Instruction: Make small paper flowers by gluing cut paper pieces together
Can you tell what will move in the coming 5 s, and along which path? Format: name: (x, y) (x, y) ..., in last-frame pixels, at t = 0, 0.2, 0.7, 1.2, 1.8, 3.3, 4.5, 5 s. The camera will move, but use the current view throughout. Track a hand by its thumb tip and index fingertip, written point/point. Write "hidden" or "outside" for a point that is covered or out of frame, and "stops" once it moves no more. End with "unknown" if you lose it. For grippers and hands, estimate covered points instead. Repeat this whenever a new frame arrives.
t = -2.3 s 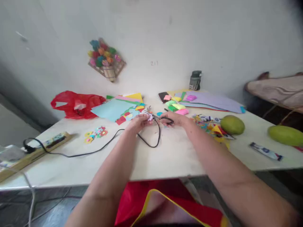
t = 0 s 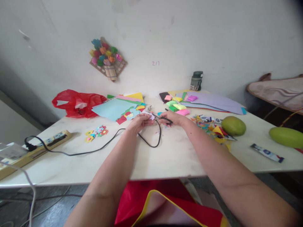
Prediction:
black-handled scissors: (160, 119) (160, 119) (161, 118) (164, 115) (170, 112) hidden (173, 114) (173, 114)
small lavender paper piece: (152, 117) (151, 117) (151, 117) (150, 114) (151, 114) (157, 116) (145, 111) (145, 113)
left hand: (150, 117)/(150, 116) (150, 116)/(150, 116) (150, 117)/(150, 116) (150, 115)/(148, 115) (150, 117)/(148, 115) (154, 116)/(154, 110) (145, 110)/(144, 113) (146, 111)/(144, 115)
right hand: (156, 123)/(161, 123) (156, 123)/(161, 124) (157, 123)/(162, 123) (161, 119)/(163, 119) (169, 117)/(172, 115) (158, 116)/(160, 116) (154, 126)/(152, 124) (156, 127)/(151, 125)

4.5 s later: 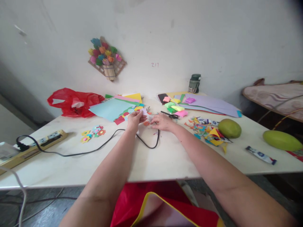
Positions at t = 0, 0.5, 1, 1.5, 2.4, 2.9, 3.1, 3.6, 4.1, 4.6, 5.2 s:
blue paper circle: (158, 115) (158, 115) (158, 115) (158, 115) (158, 115) (158, 115) (158, 115) (158, 115) (158, 115) (158, 115) (159, 107)
left hand: (144, 110)/(142, 114) (144, 112)/(142, 116) (145, 116)/(144, 119) (146, 123)/(143, 121) (153, 118)/(150, 122) (153, 119)/(152, 123) (156, 123)/(151, 128) (157, 126)/(152, 129) (158, 126)/(154, 129) (157, 126)/(154, 129) (156, 118)/(153, 125)
right hand: (152, 127)/(150, 125) (154, 128)/(149, 126) (159, 117)/(161, 120) (157, 122)/(156, 119) (153, 122)/(151, 121) (158, 124)/(162, 124) (164, 123)/(167, 123) (168, 119)/(163, 117) (170, 119)/(167, 119) (162, 120)/(159, 119) (163, 110)/(160, 108)

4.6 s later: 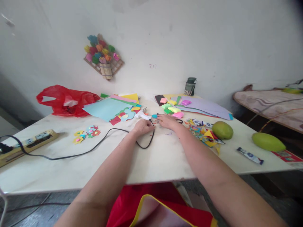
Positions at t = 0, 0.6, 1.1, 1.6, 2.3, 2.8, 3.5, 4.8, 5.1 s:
black-handled scissors: (178, 122) (178, 122) (178, 122) (178, 122) (178, 122) (170, 124) (170, 117) (155, 120) (155, 121)
blue paper circle: (155, 116) (156, 108) (147, 116) (148, 116) (146, 114) stops
left hand: (154, 127)/(151, 130) (153, 119)/(150, 126) (148, 115)/(147, 118) (148, 116)/(147, 119) (145, 113)/(145, 117) stops
right hand: (159, 121)/(155, 120) (161, 111)/(157, 110) (156, 116)/(152, 116) (166, 116)/(165, 116) (166, 115)/(164, 114) (178, 127)/(172, 122) (174, 120)/(168, 116) (152, 121)/(155, 124) (151, 121)/(154, 125)

